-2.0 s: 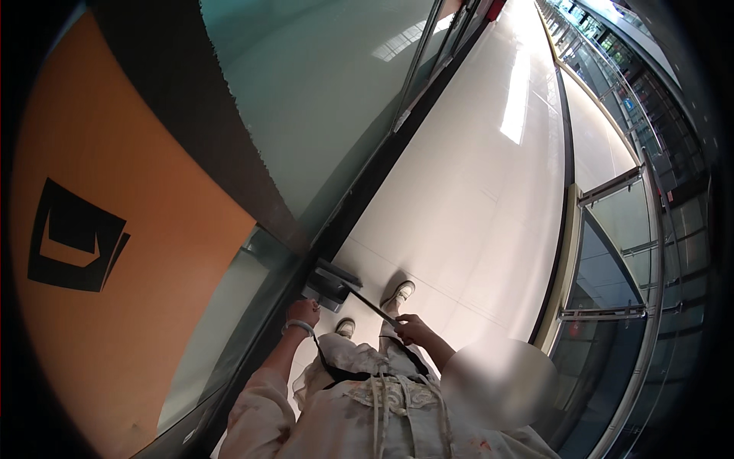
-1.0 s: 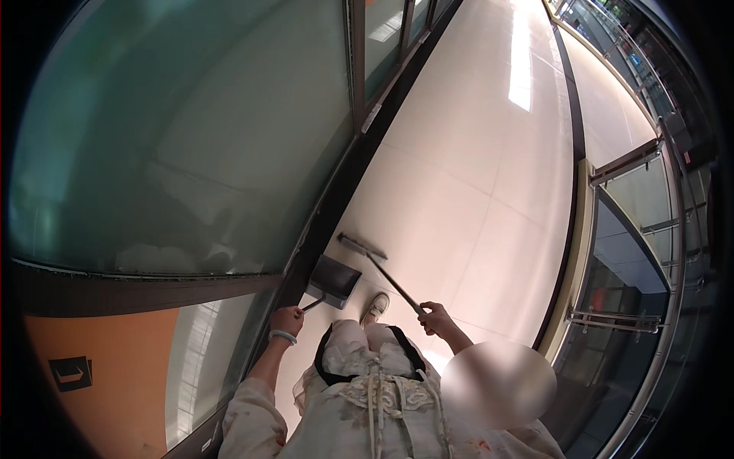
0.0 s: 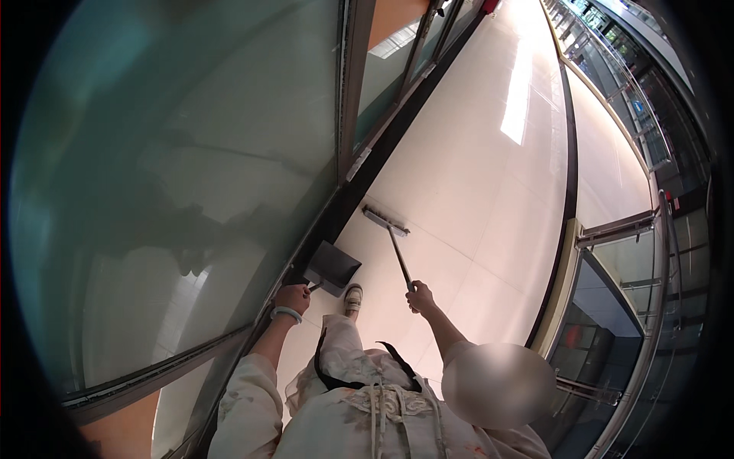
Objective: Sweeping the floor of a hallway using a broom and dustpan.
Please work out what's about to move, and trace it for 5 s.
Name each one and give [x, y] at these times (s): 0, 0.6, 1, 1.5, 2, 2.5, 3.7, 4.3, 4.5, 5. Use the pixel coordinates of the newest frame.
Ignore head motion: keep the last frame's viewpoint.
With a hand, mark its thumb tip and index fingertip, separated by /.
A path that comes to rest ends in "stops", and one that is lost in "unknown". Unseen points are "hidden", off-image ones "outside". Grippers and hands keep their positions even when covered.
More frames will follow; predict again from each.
long-handled broom: [399, 254] [380, 232] [370, 257] [475, 187] [476, 207] [512, 207] [483, 184] [457, 141] [445, 140] [489, 131]
gray long-handled dustpan: [331, 270] [326, 254] [334, 250] [411, 196] [448, 181] [458, 180] [454, 170] [429, 118] [416, 118] [440, 112]
left hand: [307, 296]/[307, 294] [313, 286]/[312, 285] [320, 281]/[319, 279] [389, 230]/[387, 229] [438, 198]/[436, 198] [440, 198]/[438, 198] [437, 183]/[436, 184] [419, 135]/[418, 134] [406, 127]/[405, 127] [425, 122]/[424, 123]
right hand: [408, 296]/[409, 286] [406, 274]/[406, 263] [418, 274]/[414, 272] [496, 221]/[493, 217] [505, 235]/[500, 231] [509, 231]/[509, 230] [506, 216]/[502, 213] [458, 163]/[459, 163] [463, 159]/[460, 160] [489, 150]/[490, 151]

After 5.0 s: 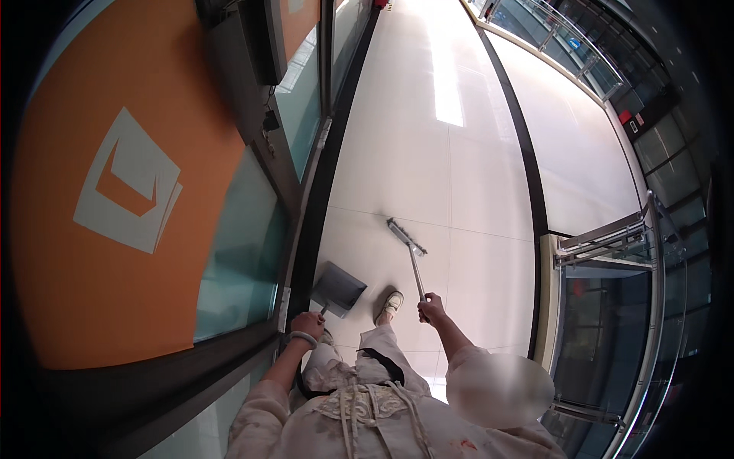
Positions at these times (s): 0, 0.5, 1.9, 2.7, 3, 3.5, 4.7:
long-handled broom: [415, 267] [422, 275] [430, 194] [449, 161] [443, 149] [456, 133] [455, 144]
gray long-handled dustpan: [337, 289] [369, 267] [377, 173] [376, 145] [399, 135] [416, 130] [434, 124]
left hand: [321, 324]/[321, 321] [349, 298]/[345, 299] [359, 195]/[357, 194] [359, 162]/[357, 163] [390, 151]/[388, 152] [407, 143]/[404, 145] [423, 132]/[421, 134]
right hand: [420, 306]/[422, 297] [455, 306]/[451, 297] [424, 224]/[428, 222] [457, 185]/[461, 186] [450, 177]/[450, 176] [477, 157]/[474, 155] [476, 162]/[472, 164]

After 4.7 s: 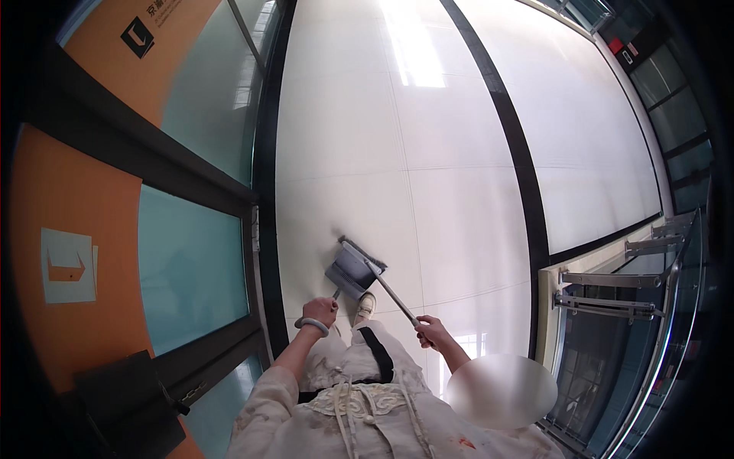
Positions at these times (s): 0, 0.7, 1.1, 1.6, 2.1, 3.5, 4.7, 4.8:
long-handled broom: [390, 291] [344, 261] [303, 205] [279, 231] [354, 146] [330, 108] [281, 115] [287, 96]
gray long-handled dustpan: [353, 274] [291, 261] [243, 246] [229, 242] [282, 184] [279, 130] [249, 121] [253, 113]
left hand: [335, 308]/[333, 307] [294, 287]/[293, 284] [246, 280]/[245, 281] [235, 270]/[234, 270] [277, 220]/[277, 222] [267, 157]/[266, 158] [239, 140]/[238, 142] [240, 135]/[238, 138]
right hand: [417, 329]/[416, 319] [382, 288]/[382, 279] [323, 238]/[324, 231] [318, 257]/[321, 249] [370, 176]/[372, 171] [351, 130]/[355, 125] [303, 116]/[304, 116] [317, 95]/[318, 97]

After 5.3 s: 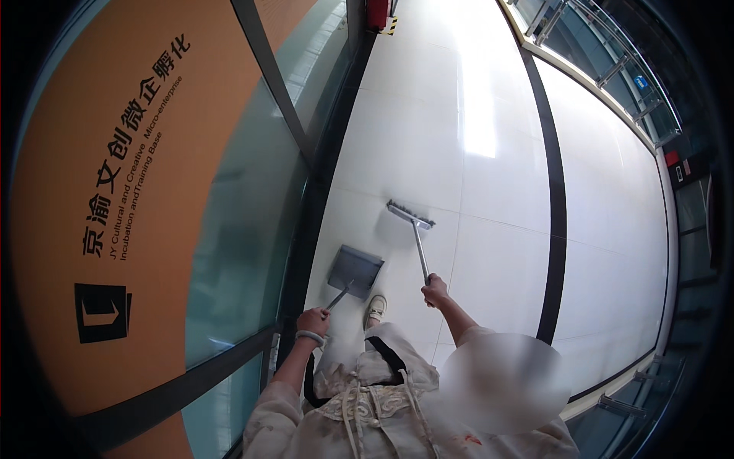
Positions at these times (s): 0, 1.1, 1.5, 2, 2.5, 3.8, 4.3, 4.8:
long-handled broom: [420, 247] [374, 257] [355, 221] [348, 188] [350, 185] [373, 69] [367, 82] [361, 101]
gray long-handled dustpan: [354, 273] [324, 244] [294, 223] [291, 209] [313, 181] [331, 100] [322, 97] [325, 97]
left hand: [328, 316]/[326, 315] [314, 275]/[312, 272] [287, 252]/[286, 251] [283, 235]/[281, 235] [300, 203]/[298, 204] [318, 117]/[316, 119] [317, 115]/[317, 116] [321, 114]/[320, 114]
right hand: [425, 290]/[427, 285] [400, 298]/[404, 289] [361, 263]/[364, 255] [369, 225]/[374, 214] [388, 202]/[386, 198] [387, 89]/[388, 87] [401, 89]/[399, 90] [398, 102]/[397, 106]

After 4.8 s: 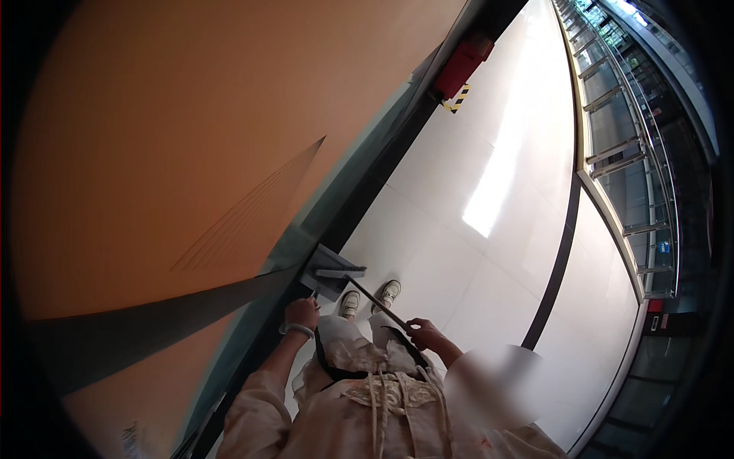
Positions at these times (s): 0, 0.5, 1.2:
long-handled broom: [370, 297] [425, 259] [489, 248]
gray long-handled dustpan: [329, 275] [355, 268] [434, 246]
left hand: [316, 308]/[314, 305] [338, 303]/[337, 302] [404, 277]/[402, 274]
right hand: [408, 333]/[407, 325] [422, 302]/[427, 294] [489, 288]/[489, 280]

